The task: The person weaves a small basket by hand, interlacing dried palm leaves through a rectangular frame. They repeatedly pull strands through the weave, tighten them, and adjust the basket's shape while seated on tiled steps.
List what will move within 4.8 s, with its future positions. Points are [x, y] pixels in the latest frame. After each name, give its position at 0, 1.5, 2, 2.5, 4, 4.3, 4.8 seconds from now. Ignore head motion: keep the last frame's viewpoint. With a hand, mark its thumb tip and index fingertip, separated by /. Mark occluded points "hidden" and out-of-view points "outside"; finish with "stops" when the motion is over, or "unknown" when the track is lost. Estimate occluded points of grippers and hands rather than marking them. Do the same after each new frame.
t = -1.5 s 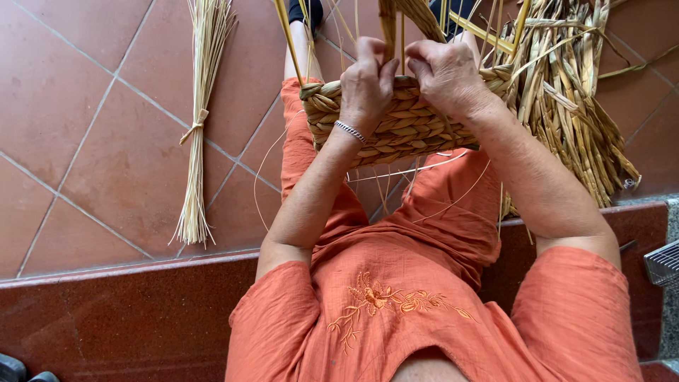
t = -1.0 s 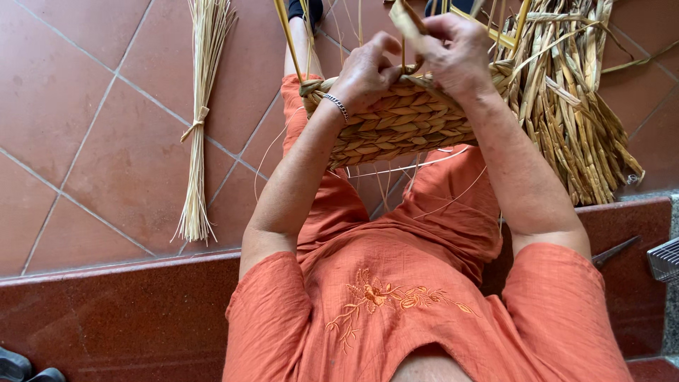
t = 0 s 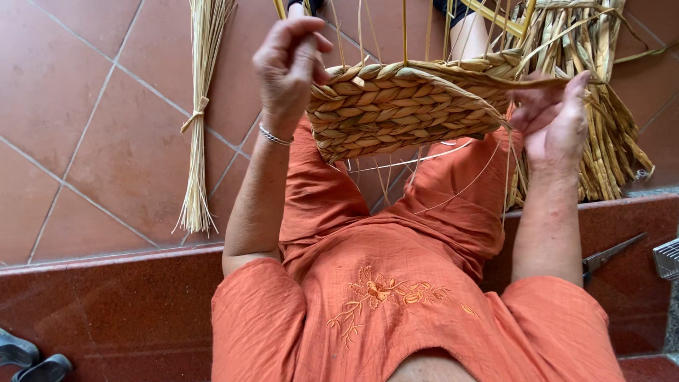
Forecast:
woven basket with yellow frame: [408, 106] [404, 115] [401, 112] [399, 110] [391, 113] [388, 112] [387, 108]
short dried palm leaf strand: [499, 82] [483, 79] [542, 101] [542, 101] [542, 101] [542, 101] hidden
dried palm leaf strand: hidden hidden hidden hidden [537, 56] [536, 48] [550, 70]
left hand: [318, 37]/[325, 27] [419, 47]/[410, 41] [400, 50]/[397, 43] [398, 50]/[397, 43] [400, 79]/[396, 71] [406, 47]/[399, 37] [411, 40]/[422, 28]
right hand: [583, 75]/[536, 83] [457, 67]/[481, 68] [521, 144]/[526, 147] [496, 168]/[504, 175] [421, 69]/[440, 70] [418, 68]/[441, 62] [458, 80]/[465, 83]

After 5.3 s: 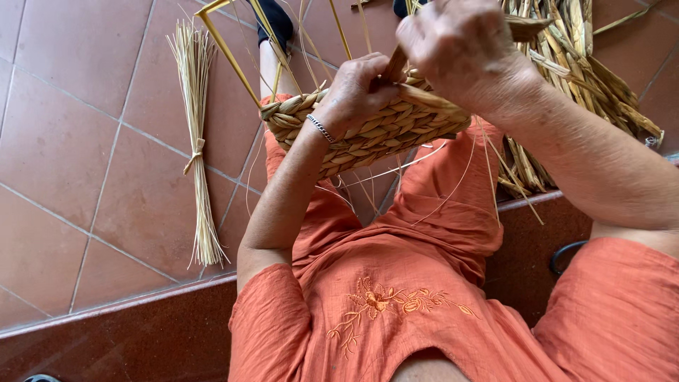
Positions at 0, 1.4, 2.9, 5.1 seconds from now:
dried palm leaf strand: [520, 29] [423, 85] [430, 56] [431, 35]
left hand: [399, 90]/[393, 80] [370, 30]/outside [403, 37]/outside [422, 56]/[416, 33]
right hand: [422, 31]/[428, 29] [439, 107]/[448, 83] [434, 59]/[463, 45] [454, 0]/outside

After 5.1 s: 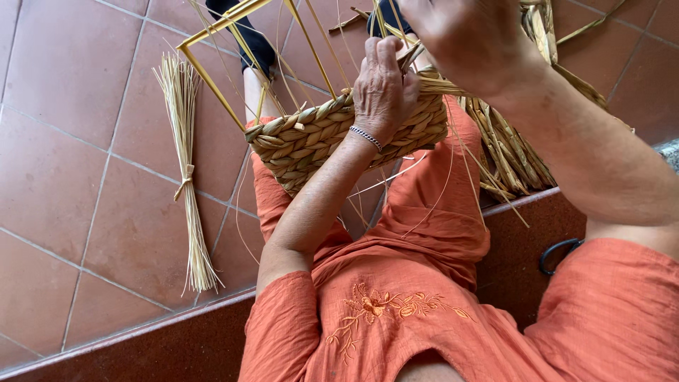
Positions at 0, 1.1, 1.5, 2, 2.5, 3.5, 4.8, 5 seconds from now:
dried palm leaf strand: [412, 55] [417, 60] [417, 78] [436, 102] [455, 74] [441, 49] [461, 63] [449, 68]
left hand: [405, 72]/[397, 50] [411, 79]/[402, 75] [401, 53]/[390, 50] [399, 55]/[379, 6] [405, 56]/[395, 60] [445, 83]/[422, 34] [417, 89]/[432, 59] [428, 66]/[422, 55]
right hand: [431, 22]/[423, 6] [409, 60]/[433, 51] [421, 78]/[440, 70] [439, 114]/[456, 94] [478, 78]/[492, 67] [476, 40]/[488, 30] [464, 62]/[470, 54] [461, 37]/[467, 17]

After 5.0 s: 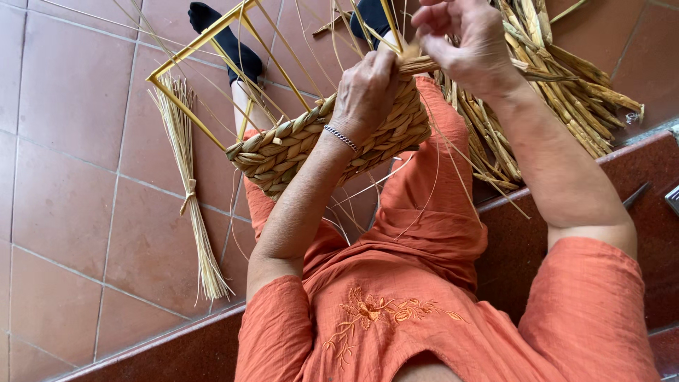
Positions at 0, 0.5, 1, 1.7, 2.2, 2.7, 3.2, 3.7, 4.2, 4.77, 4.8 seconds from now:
dried palm leaf strand: [419, 65] [380, 34] [383, 36] [404, 30] [419, 26] [427, 77] [486, 66] [480, 31] [448, 26] [314, 73] [308, 75]
left hand: [398, 65]/[390, 55] [390, 63]/[365, 44] [389, 64]/[371, 49] [384, 63]/[396, 63] [399, 53]/[395, 52] [405, 57]/[396, 56] [394, 61]/[389, 63] [397, 64]/[388, 64] [401, 84]/[402, 72] [378, 59]/[371, 53] [383, 57]/[374, 53]
right hand: [421, 34]/[422, 14] [404, 30]/[414, 7] [415, 47]/[430, 23] [399, 58]/[401, 51] [418, 31]/[439, 28] [437, 92]/[444, 98] [427, 82]/[426, 83] [420, 45]/[425, 44] [412, 48]/[412, 53] [416, 44]/[408, 59] [417, 40]/[410, 60]

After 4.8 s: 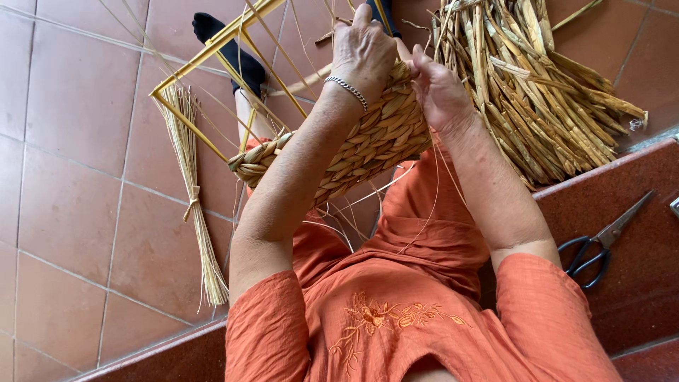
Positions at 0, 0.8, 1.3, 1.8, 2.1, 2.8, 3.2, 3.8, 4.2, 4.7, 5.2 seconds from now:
dried palm leaf strand: [308, 81] [326, 28] hidden hidden hidden hidden hidden hidden hidden hidden hidden
long dried palm leaf strand: hidden hidden [486, 77] [665, 23] [362, 75] [167, 235] [168, 167] [280, 15] [315, 71] [426, 58] [462, 45]
left hand: [383, 63]/[374, 59] [411, 66]/[415, 57] [417, 111]/[408, 109] [357, 121]/[349, 94] [369, 157]/[356, 80] [247, 149]/[220, 145] [211, 105]/[183, 105] [294, 10]/[290, 8] [276, 60]/[281, 59] [348, 84]/[353, 71] [312, 97]/[314, 85]
right hand: [417, 46]/[409, 65] [476, 102]/[478, 95] [490, 100]/[495, 99] [660, 29]/[661, 7] [412, 130]/[412, 132] [467, 25]/[470, 25] [405, 61]/[404, 62] [395, 80]/[387, 72] [470, 49]/[475, 43] [618, 19]/[599, 18] [655, 16]/[636, 9]

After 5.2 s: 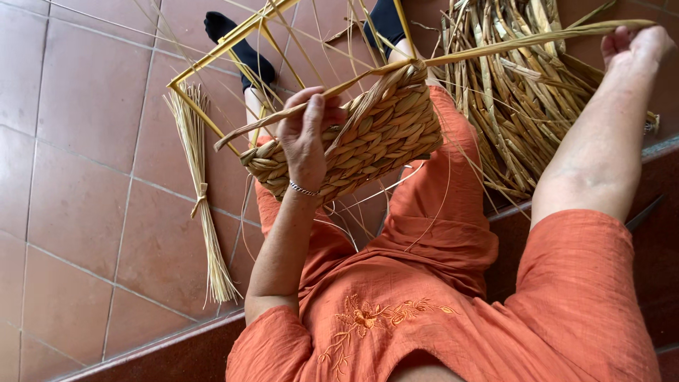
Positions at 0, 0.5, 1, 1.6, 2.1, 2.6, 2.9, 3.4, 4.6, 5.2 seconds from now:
woven basket with yellow frame: [345, 136] [345, 136] [333, 146] [323, 134] [320, 134] [324, 133] [325, 134] [326, 141] [331, 133] [331, 138]
long dried palm leaf strand: [467, 53] [486, 23] [421, 42] [299, 78] [311, 105] [304, 99] [304, 97] [316, 119] [278, 145] [274, 148]
left hand: [319, 102]/[321, 91] [332, 117]/[350, 124] [404, 83]/[378, 54] [348, 70]/[343, 51] [334, 42]/[336, 51] [343, 67]/[323, 42] [336, 60]/[304, 45] [378, 120]/[390, 103] [353, 124]/[330, 95] [335, 71]/[336, 55]
right hand: [663, 24]/[644, 17] outside unknown

